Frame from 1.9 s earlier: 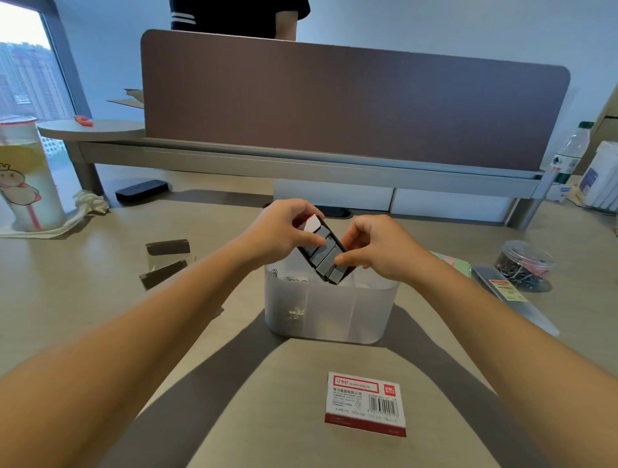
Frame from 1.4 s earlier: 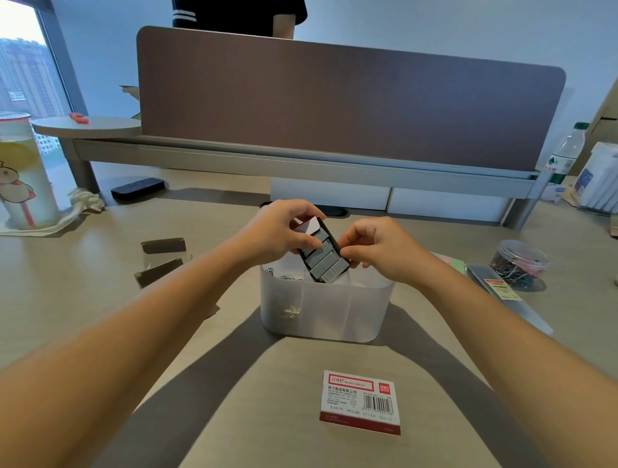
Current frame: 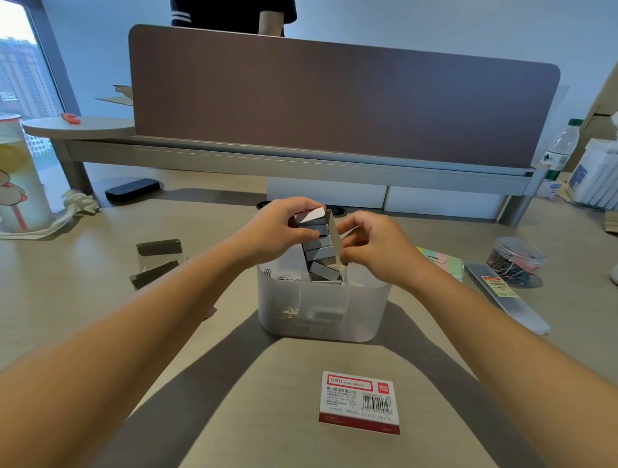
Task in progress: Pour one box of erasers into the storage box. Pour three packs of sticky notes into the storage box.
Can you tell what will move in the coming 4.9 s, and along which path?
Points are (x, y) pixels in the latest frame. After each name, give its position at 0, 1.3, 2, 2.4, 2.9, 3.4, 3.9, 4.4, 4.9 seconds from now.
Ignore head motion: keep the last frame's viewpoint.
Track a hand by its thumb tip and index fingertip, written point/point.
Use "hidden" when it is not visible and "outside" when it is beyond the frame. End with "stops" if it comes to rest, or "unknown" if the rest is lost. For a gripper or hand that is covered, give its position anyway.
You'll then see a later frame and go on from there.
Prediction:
gray cardboard tray: (323, 244) (321, 225) (247, 351) (150, 340) (123, 313) (104, 315) stops
bunch of gray erasers: (320, 253) (321, 321) (321, 321) (321, 321) (321, 321) (321, 321) (321, 321) (321, 321) hidden
red and white box sleeve: (359, 401) (359, 401) (351, 395) (221, 362) (180, 319) stops
sticky note packet with yellow header: (442, 261) (442, 261) (442, 261) (442, 261) (442, 261) (442, 261) (442, 261) (433, 270) (408, 344)
left hand: (320, 230)/(328, 208) (317, 233)/(312, 158) (247, 377)/(219, 329) (151, 351)/(100, 347) (133, 323)/(92, 279) (310, 377)/(309, 337) (422, 366)/(412, 329) (414, 356)/(406, 315) (391, 337)/(395, 334)
right hand: (336, 251)/(329, 234) (338, 209)/(325, 202) (340, 413)/(339, 363) (219, 370)/(221, 339) (188, 325)/(181, 292) (361, 375)/(349, 355) (465, 309)/(464, 281) (456, 283)/(442, 264) (431, 326)/(437, 325)

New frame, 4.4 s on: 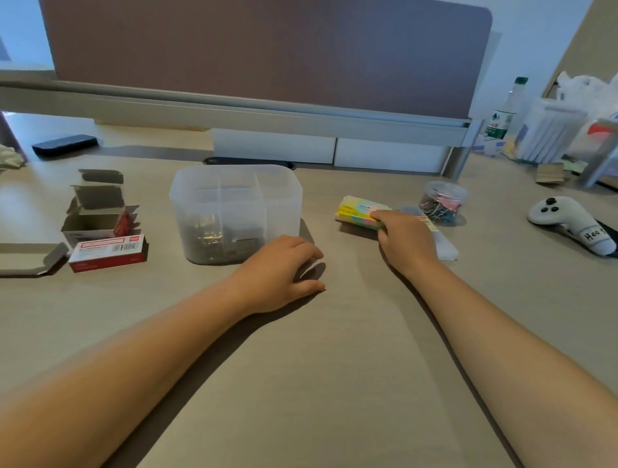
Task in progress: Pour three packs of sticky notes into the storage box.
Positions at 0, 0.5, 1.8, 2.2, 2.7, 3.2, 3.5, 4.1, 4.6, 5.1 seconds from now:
sticky note packet with yellow header: (363, 209) (312, 258) (212, 269) (212, 259) (202, 249) (194, 228) (195, 211) (180, 164) (163, 161) (177, 159)
yellow and blue sticky note strips: hidden hidden hidden hidden hidden hidden hidden (202, 118) (217, 141) (212, 162)
left hand: (331, 278)/(329, 245) (298, 254)/(299, 249) (195, 227)/(194, 228) (185, 219)/(183, 215) (175, 211)/(173, 210) (162, 194)/(168, 183) (163, 174)/(168, 167) (149, 126)/(153, 126) (139, 129)/(145, 136) (149, 133)/(151, 137)
right hand: (381, 219)/(373, 204) (335, 242)/(333, 236) (245, 242)/(248, 252) (254, 249)/(259, 237) (233, 224)/(227, 237) (224, 201)/(220, 209) (227, 187)/(223, 195) (265, 130)/(256, 137) (248, 129)/(244, 137) (228, 159)/(227, 154)

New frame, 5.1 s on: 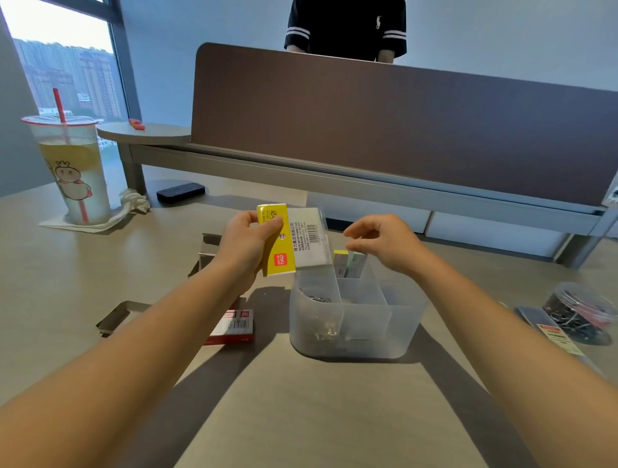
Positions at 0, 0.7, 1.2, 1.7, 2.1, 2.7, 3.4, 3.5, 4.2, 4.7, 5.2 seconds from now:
sticky note packet with yellow header: (295, 238) (308, 237) (316, 232) (284, 231) (283, 232) (277, 250) (233, 302) (236, 304) (230, 319) stops
sticky note packet with yellow header: (476, 311) (476, 311) (476, 311) (476, 311) (476, 311) (476, 311) (476, 311) (476, 311) (476, 311) (462, 322) (457, 375)
pink and green sticky note strips: hidden hidden (350, 229) (371, 220) (356, 254) (350, 269) (354, 265) stops
left hand: (276, 214)/(275, 215) (293, 218)/(288, 210) (298, 211)/(295, 203) (268, 211)/(265, 210) (264, 211)/(258, 210) (256, 228)/(252, 224) (220, 280)/(203, 261) (221, 282)/(203, 258) (417, 436)/(414, 372) (424, 435)/(411, 369) (424, 393)/(412, 340)
right hand: (342, 242)/(339, 234) (342, 238)/(342, 237) (352, 229)/(340, 237) (403, 196)/(395, 208) (359, 228)/(356, 232) (344, 264)/(349, 262) (332, 290)/(347, 289) (330, 289)/(345, 282) (491, 368)/(495, 343) (468, 339)/(474, 319) (502, 354)/(485, 353)

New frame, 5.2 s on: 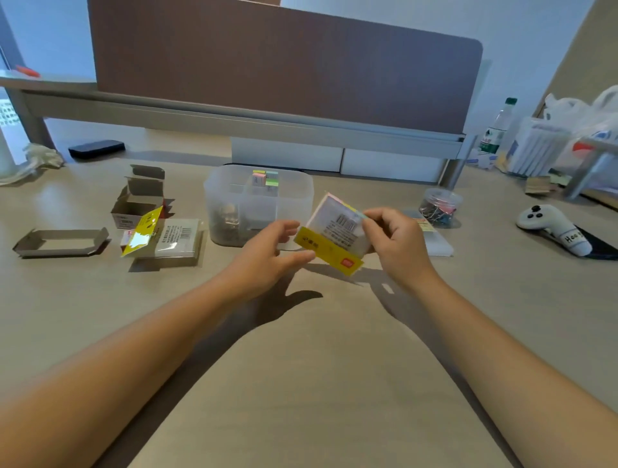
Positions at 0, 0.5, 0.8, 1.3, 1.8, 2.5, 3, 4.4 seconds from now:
sticky note packet with yellow header: (334, 234) (271, 254) (255, 260) (244, 250) (248, 253) (253, 248) (233, 235) (218, 216)
pink and green sticky note strips: hidden hidden hidden hidden hidden hidden (284, 209) (266, 177)
left hand: (313, 249)/(307, 222) (263, 220)/(261, 222) (255, 220)/(256, 224) (235, 211)/(240, 216) (237, 213)/(239, 215) (235, 215)/(243, 215) (215, 199)/(217, 203) (208, 181)/(211, 188)
right hand: (362, 215)/(353, 218) (301, 215)/(296, 203) (284, 228)/(279, 228) (293, 222)/(288, 224) (277, 236)/(289, 226) (279, 221)/(271, 235) (301, 202)/(294, 208) (265, 158)/(264, 166)

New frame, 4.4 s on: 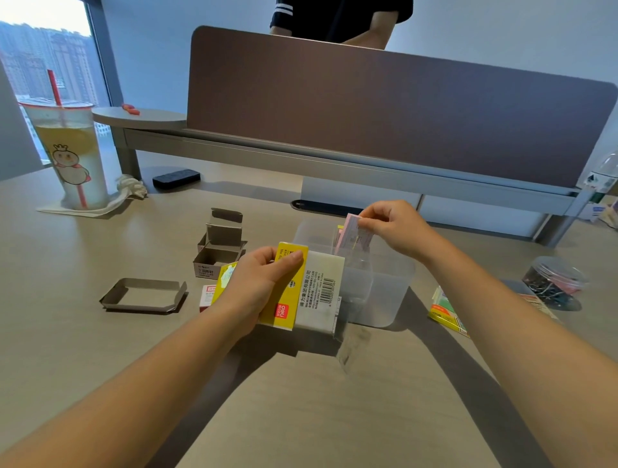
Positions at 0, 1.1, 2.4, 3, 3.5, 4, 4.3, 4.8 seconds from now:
sticky note packet with yellow header: (306, 290) (325, 284) (315, 260) (288, 269) (285, 264) (294, 266) (310, 298) (332, 357)
yellow and blue sticky note strips: hidden hidden (356, 237) (373, 218) (359, 220) (351, 247) (353, 252) (353, 252)
left hand: (296, 245)/(300, 255) (296, 241)/(301, 248) (280, 223)/(289, 229) (265, 226)/(268, 234) (264, 223)/(269, 230) (271, 228)/(275, 235) (290, 252)/(286, 249) (316, 304)/(304, 289)
right hand: (355, 216)/(350, 223) (363, 248)/(370, 244) (355, 234)/(360, 249) (393, 189)/(388, 198) (368, 187)/(370, 199) (347, 228)/(345, 228) (384, 243)/(384, 228) (427, 336)/(433, 325)

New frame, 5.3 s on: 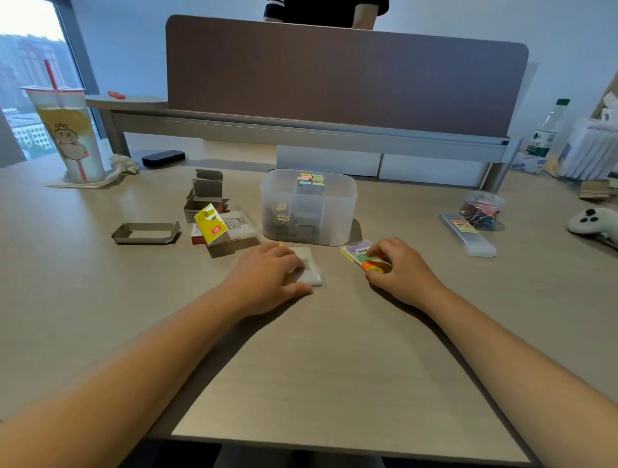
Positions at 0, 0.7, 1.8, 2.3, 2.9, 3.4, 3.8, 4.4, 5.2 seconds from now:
sticky note packet with yellow header: (302, 266) (237, 256) (204, 245) stops
small index tab packet with yellow header: (364, 256) (316, 264) (302, 239) (302, 237) (290, 229) (298, 228) (282, 221) (281, 221) (279, 205)
card of multicolored index tabs: hidden hidden hidden hidden hidden hidden (326, 220) (342, 223) (351, 174)
left hand: (315, 281)/(309, 255) (275, 272)/(262, 232) (293, 220)/(297, 222) (292, 219)/(291, 215) (276, 211)/(280, 210) (282, 218)/(286, 212) (266, 211)/(270, 208) (264, 210)/(267, 208) (266, 193)/(268, 190)
right hand: (365, 266)/(365, 250) (325, 264)/(318, 252) (327, 223)/(322, 227) (321, 222)/(330, 233) (327, 233)/(328, 229) (317, 226)/(315, 232) (331, 215)/(330, 221) (346, 212)/(354, 211) (357, 162)/(358, 140)

